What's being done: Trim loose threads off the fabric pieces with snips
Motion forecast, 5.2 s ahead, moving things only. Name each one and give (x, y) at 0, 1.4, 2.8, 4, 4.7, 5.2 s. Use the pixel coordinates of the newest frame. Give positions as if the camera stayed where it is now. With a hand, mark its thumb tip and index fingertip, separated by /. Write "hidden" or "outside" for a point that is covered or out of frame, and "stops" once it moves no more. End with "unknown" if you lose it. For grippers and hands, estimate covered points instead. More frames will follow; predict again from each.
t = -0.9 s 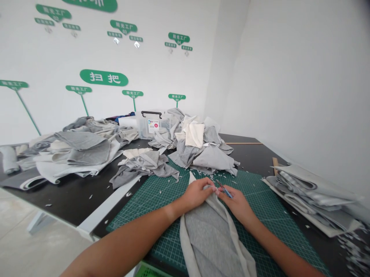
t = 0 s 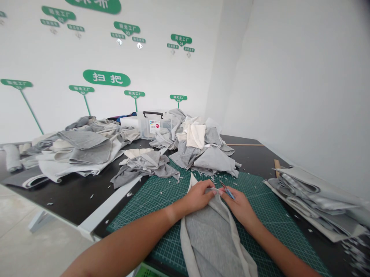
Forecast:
right hand: (221, 190)/(218, 191) (218, 193)/(218, 194) (220, 191)/(223, 201) stops

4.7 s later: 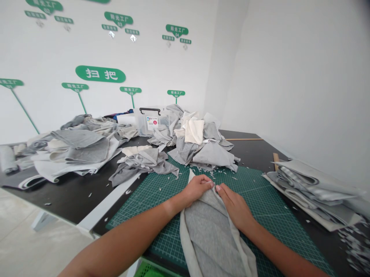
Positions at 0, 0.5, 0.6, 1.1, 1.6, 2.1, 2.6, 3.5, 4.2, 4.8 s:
blue-handled thread snips: hidden hidden hidden (225, 190) (226, 190) (222, 192) (223, 193) (246, 177) (280, 158) (334, 129)
gray fabric piece with curled edges: (212, 232) (212, 232) (212, 232) (212, 232) (212, 232) (212, 231) (212, 229) (208, 173) (217, 169) (224, 158)
left hand: (216, 184)/(213, 185) (217, 184)/(214, 186) (217, 184)/(215, 186) (215, 184)/(214, 186) (216, 185)/(214, 187) (215, 185)/(213, 186) (210, 178)/(209, 180) (170, 134)/(171, 135) (150, 117)/(151, 120) (157, 118)/(158, 122)
right hand: (219, 188)/(221, 198) (221, 187)/(221, 198) (221, 186)/(222, 197) (216, 187)/(218, 191) (219, 187)/(218, 189) (217, 191)/(218, 191) (215, 192)/(219, 200) (241, 177)/(239, 177) unknown

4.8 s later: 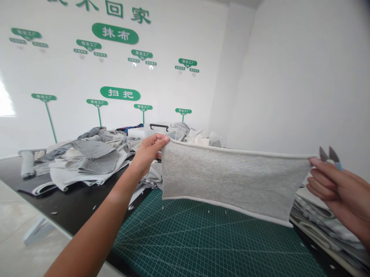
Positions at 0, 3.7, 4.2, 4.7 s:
blue-handled thread snips: (334, 160) hidden (238, 194) (230, 213)
gray fabric piece with curled edges: (228, 181) (149, 185) stops
smooth light gray fabric piece: (94, 148) (152, 152) (191, 202) (218, 225)
left hand: (169, 139)/(169, 142) (144, 143)/(145, 142) (206, 179)/(204, 175) (218, 204)/(221, 210)

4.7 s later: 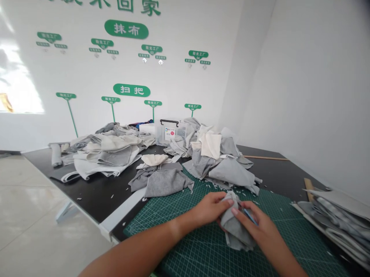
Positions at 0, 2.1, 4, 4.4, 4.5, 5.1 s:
blue-handled thread snips: (247, 213) hidden (363, 229) (350, 233) (345, 235) (332, 239)
smooth light gray fabric piece: (237, 225) (248, 201) (242, 211) (249, 249) (249, 246) (258, 257)
left hand: (236, 202)/(237, 208) (219, 170)/(227, 171) (213, 191)/(210, 194) (195, 203)/(190, 205) (193, 204)/(193, 205) (206, 197)/(199, 202)

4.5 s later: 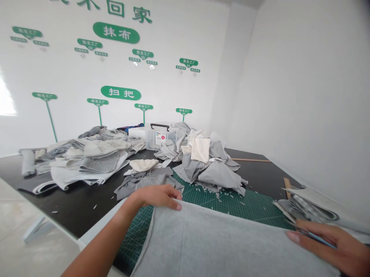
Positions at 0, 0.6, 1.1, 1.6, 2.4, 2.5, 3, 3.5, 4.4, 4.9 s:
blue-handled thread snips: (310, 226) (303, 231) (221, 199) (210, 204) (211, 203) (211, 203) (210, 202) (212, 203) (214, 201) (215, 202)
smooth light gray fabric piece: (231, 246) (242, 257) (242, 261) (244, 261) stops
left hand: (180, 208)/(181, 209) (194, 201)/(188, 207) (200, 197)/(198, 198) (198, 196)/(195, 196) (202, 201)/(201, 203) (202, 199)/(200, 202) (202, 202)/(201, 203) (204, 204)/(202, 207) (202, 203)/(201, 204) (203, 204)/(203, 202)

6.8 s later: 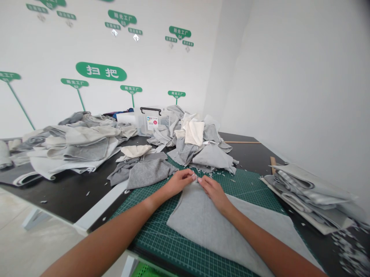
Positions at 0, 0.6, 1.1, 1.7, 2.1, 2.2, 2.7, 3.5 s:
smooth light gray fabric piece: (234, 228) (234, 227) (234, 228) (234, 228) (234, 228) (234, 228) (234, 228) (236, 214)
left hand: (196, 177)/(197, 180) (196, 178)/(197, 179) (196, 178)/(196, 180) (196, 179)/(196, 182) (197, 179)/(196, 182) (197, 179)/(196, 182) (198, 180)/(197, 182) (196, 184)/(191, 188)
right hand: (200, 179)/(205, 188) (200, 179)/(204, 188) (200, 180)/(205, 189) (199, 181)/(204, 189) (199, 181)/(204, 190) (200, 181)/(205, 190) (200, 178)/(199, 182) (226, 157)/(228, 164)

